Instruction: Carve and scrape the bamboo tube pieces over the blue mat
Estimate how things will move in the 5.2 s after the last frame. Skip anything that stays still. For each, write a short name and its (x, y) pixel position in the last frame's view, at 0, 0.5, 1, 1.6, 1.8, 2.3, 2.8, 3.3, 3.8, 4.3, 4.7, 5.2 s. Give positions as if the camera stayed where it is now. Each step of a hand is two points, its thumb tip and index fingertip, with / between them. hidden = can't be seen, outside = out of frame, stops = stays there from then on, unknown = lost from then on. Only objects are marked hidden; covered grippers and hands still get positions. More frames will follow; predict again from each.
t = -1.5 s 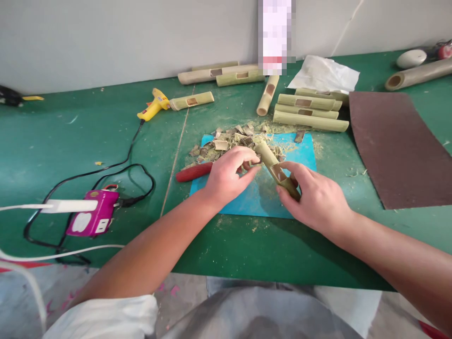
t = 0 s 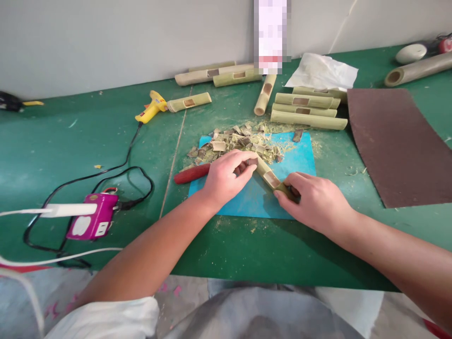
left hand: (254, 165)/(258, 159) (260, 169)/(263, 167) (259, 169)/(262, 166) (260, 172)/(264, 167) (260, 171)/(263, 165) (260, 173)/(265, 166) (260, 170)/(265, 163) (260, 169)/(264, 162) (260, 169)/(264, 163) (259, 168)/(263, 163) (261, 171)/(266, 165) (262, 172)/(267, 167)
right hand: (279, 193)/(292, 197) (279, 193)/(291, 196) (279, 193)/(291, 198) (281, 193)/(285, 191) (281, 189)/(287, 191) (282, 193)/(292, 196) (283, 191)/(294, 196) (283, 192)/(294, 197) (282, 192)/(292, 197) (283, 192)/(293, 197) stops

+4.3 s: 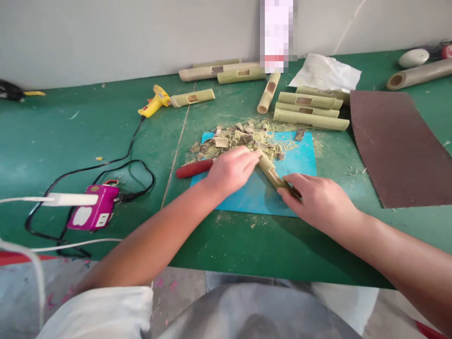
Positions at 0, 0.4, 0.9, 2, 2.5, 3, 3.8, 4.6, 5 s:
left hand: (261, 166)/(265, 161) (263, 168)/(268, 163) (264, 169)/(269, 165) (262, 165)/(267, 162) (261, 165)/(265, 161) (254, 160)/(258, 156) (263, 169)/(266, 164) stops
right hand: (283, 189)/(293, 195) (283, 190)/(291, 194) (283, 191)/(291, 192) (282, 193)/(289, 192) stops

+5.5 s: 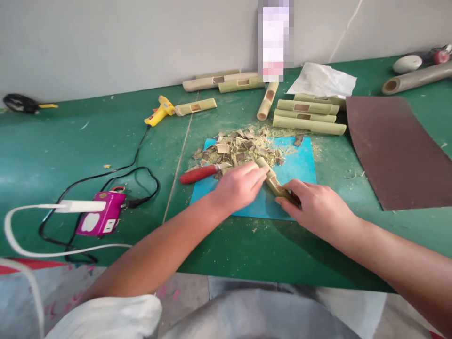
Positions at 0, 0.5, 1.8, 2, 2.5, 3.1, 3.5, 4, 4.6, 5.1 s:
small folded brown sandpaper piece: hidden (256, 173) (253, 162) (253, 164) (252, 162) (254, 162) (252, 163) (251, 167) stops
left hand: (264, 173)/(266, 166) (262, 173)/(266, 168) (250, 159)/(248, 169) (251, 161)/(244, 174) (257, 166)/(257, 160) (256, 164)/(257, 157) (254, 166)/(255, 161) (256, 169)/(260, 167) (257, 173)/(257, 170) (258, 173)/(258, 166)
right hand: (282, 199)/(290, 199) (282, 199)/(290, 198) (281, 199)/(288, 198) (281, 199)/(288, 197) (280, 199)/(288, 196) (286, 196)/(288, 194) (294, 192)/(290, 185) (289, 190)/(281, 181) (283, 191)/(281, 179) (283, 187)/(280, 180)

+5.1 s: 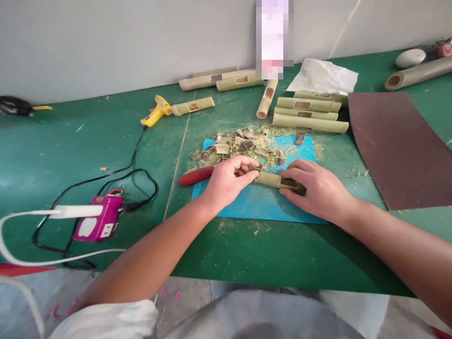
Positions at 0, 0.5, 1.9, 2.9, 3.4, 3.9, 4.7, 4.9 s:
green bamboo tube with slot: (282, 183) (284, 182) (285, 184) (286, 190) stops
small folded brown sandpaper piece: (254, 169) (253, 165) (251, 173) (257, 192) (259, 193) (260, 193) (249, 183) (250, 176)
left hand: (258, 174)/(258, 166) (252, 168)/(250, 160) (256, 174)/(257, 175) (262, 194)/(268, 193) (268, 192)/(270, 194) (264, 196)/(268, 195) (260, 180)/(259, 184) (258, 175)/(257, 176)

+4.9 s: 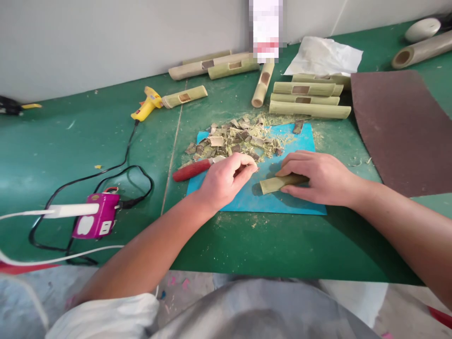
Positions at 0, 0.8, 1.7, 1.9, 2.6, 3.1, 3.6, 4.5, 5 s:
small folded brown sandpaper piece: (246, 169) (259, 182) (259, 184) (257, 185) (258, 170) (266, 177) (271, 176) (259, 172) (261, 184)
left hand: (254, 167)/(253, 168) (263, 183)/(262, 185) (263, 188)/(266, 185) (261, 188)/(265, 187) (260, 172)/(254, 177) (269, 179)/(264, 189) (272, 179)/(271, 176) (260, 175)/(259, 171) (261, 186)/(262, 186)
right hand: (286, 187)/(282, 181) (288, 186)/(281, 182) (287, 187)/(281, 181) (287, 186)/(282, 182) (280, 187)/(277, 178) (276, 182)/(272, 180) (283, 180)/(277, 183) (277, 189)/(275, 180) (284, 189)/(281, 182)

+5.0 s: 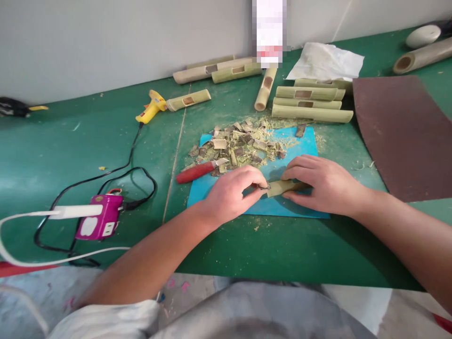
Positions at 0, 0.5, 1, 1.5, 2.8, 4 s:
left hand: (264, 189)/(265, 188) (270, 193)/(271, 192) (270, 197)/(272, 190) (263, 182)/(269, 178) (268, 191)/(269, 191) (270, 193)/(269, 196)

